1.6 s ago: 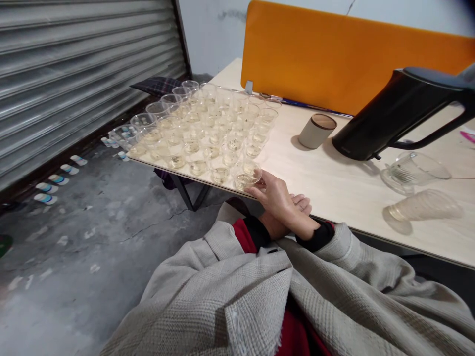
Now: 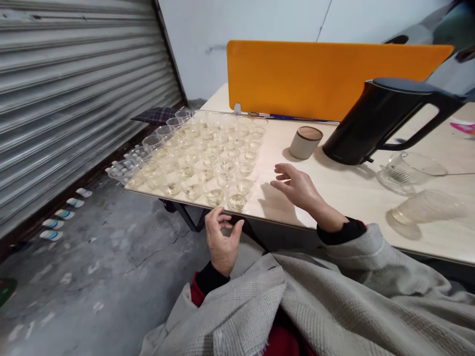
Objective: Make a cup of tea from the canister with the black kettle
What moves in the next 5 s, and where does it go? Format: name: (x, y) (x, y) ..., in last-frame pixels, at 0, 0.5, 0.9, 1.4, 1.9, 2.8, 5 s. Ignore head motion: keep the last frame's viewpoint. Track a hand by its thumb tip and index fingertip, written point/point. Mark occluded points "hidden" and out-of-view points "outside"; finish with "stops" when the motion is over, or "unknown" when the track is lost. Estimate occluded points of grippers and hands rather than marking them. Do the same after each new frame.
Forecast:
clear plastic cup of tea: (254, 141) (254, 141) (254, 141) (254, 141) (254, 141) (253, 138) (249, 130)
left hand: (240, 219)/(224, 208) (235, 224)/(222, 213) (241, 238)/(244, 235) stops
right hand: (271, 181)/(273, 168) (280, 134)/(282, 129) (272, 123)/(271, 123) (270, 127)/(267, 126) (272, 126)/(268, 124) (258, 139)/(259, 141) (260, 147)/(259, 149)

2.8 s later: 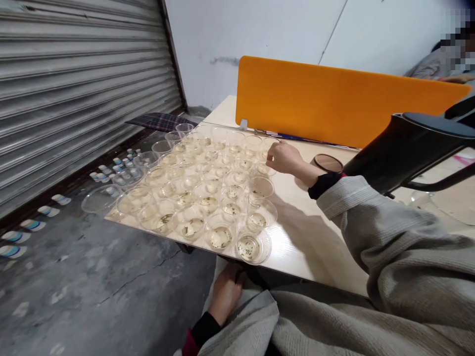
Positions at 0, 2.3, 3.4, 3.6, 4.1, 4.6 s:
right hand: (269, 162)/(269, 163) (271, 172)/(270, 174) (277, 192)/(269, 188) (272, 192)/(268, 194) (273, 183)/(269, 188) (281, 188)/(269, 183)

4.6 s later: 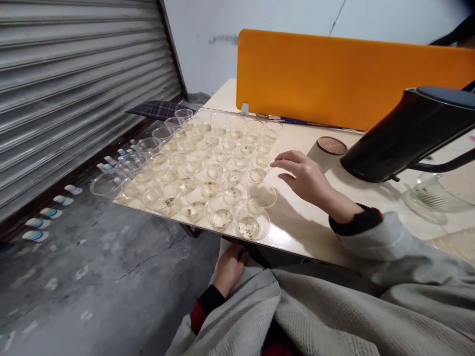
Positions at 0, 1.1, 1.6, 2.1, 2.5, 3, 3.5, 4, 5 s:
clear plastic cup of tea: (251, 224) (251, 224) (251, 224) (251, 224) (251, 224) (251, 224) (251, 224) (254, 216) (251, 211)
clear plastic cup of tea: (259, 200) (259, 199) (258, 190) stops
right hand: (281, 173)/(269, 168) (272, 198)/(270, 199) (269, 189)/(268, 189) (267, 192)/(267, 192) (267, 193)/(269, 193) (271, 193)/(265, 184) (255, 251)/(263, 206) (249, 227)/(258, 209) (403, 246)/(400, 235)

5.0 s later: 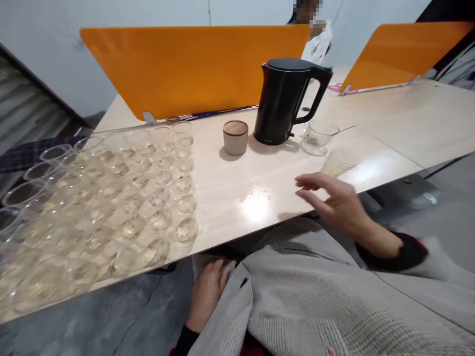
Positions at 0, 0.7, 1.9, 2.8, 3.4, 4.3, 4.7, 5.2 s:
clear plastic cup: hidden (341, 160) (367, 142) (249, 171) stops
beige ceramic tea canister: (235, 139) (235, 139) (235, 139) (235, 139) (235, 139) (234, 140) (265, 120) (271, 203)
round wooden lid: (235, 128) (235, 128) (235, 128) (235, 128) (235, 128) (233, 130) (270, 108) (278, 195)
left hand: (224, 266)/(228, 260) (254, 205)/(256, 206) (252, 207)/(252, 207) (254, 206)/(255, 206) (254, 207)/(256, 207) (254, 206)/(256, 208) (252, 205)/(253, 205) (269, 218)/(252, 194)
right hand: (297, 190)/(295, 182) (345, 163)/(342, 167) (371, 145)/(367, 149) (253, 175)/(254, 180) (250, 179)/(250, 183) (228, 142)/(228, 122) (258, 123)/(266, 96) (272, 215)/(267, 176)

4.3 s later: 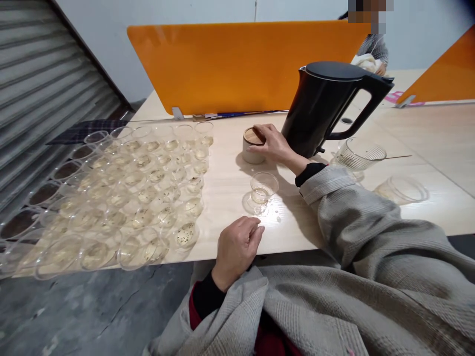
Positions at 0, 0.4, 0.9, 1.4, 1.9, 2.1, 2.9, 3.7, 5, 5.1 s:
beige ceramic tea canister: (254, 147) (291, 133) (279, 230) (269, 228) (272, 226) (273, 226) (272, 222) (274, 223) stops
round wooden lid: (255, 136) (300, 121) (288, 225) (275, 226) (305, 203) (325, 198) (316, 205) stops
long gold spoon: (380, 159) (380, 159) (380, 159) (380, 159) (380, 159) (380, 159) (377, 156) hidden (303, 209) (303, 208)
left hand: (260, 226)/(263, 228) (258, 224)/(260, 224) (273, 248)/(260, 214) (282, 248)/(261, 206) (283, 246)/(261, 208) (280, 244)/(260, 208) (281, 241)/(258, 206) (283, 243)/(259, 205) (288, 248)/(259, 204) (288, 248)/(259, 205)
right hand: (248, 148)/(252, 127) (283, 136)/(298, 106) (277, 246)/(280, 201) (259, 249)/(265, 199) (302, 218)/(296, 181) (310, 205)/(316, 176) (388, 152)/(408, 147) unknown

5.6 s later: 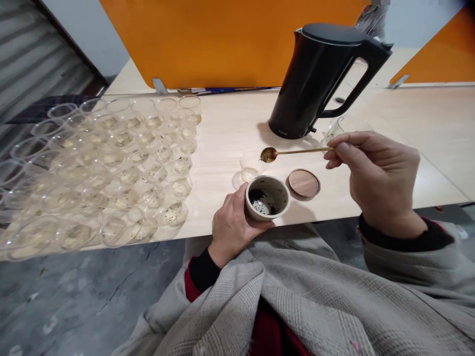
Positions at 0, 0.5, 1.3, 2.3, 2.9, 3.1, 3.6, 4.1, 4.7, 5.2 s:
beige ceramic tea canister: (266, 201) (265, 201) (264, 200) (265, 200) (262, 202) (260, 203) (270, 203) (270, 115) (242, 127) (244, 125)
round wooden lid: (304, 183) (304, 183) (304, 183) (301, 184) (269, 197) (265, 198) (280, 197) (276, 98) (244, 114) (246, 111)
long gold spoon: (298, 151) (286, 151) (392, 117) (367, 137) stops
left hand: (275, 223)/(249, 183) (272, 219)/(248, 183) (271, 218)/(247, 182) (273, 220)/(247, 183) (275, 220)/(249, 184) (275, 220)/(247, 183) (273, 223)/(253, 185) (275, 226)/(260, 196) stops
right hand: (331, 146)/(326, 146) (311, 151)/(303, 151) (420, 125)/(415, 120) (291, 195)/(292, 170) (257, 220)/(252, 173) (258, 231)/(246, 180) (267, 219)/(264, 173) (261, 118)/(266, 85) (234, 127)/(235, 108) (342, 65)/(398, 25)

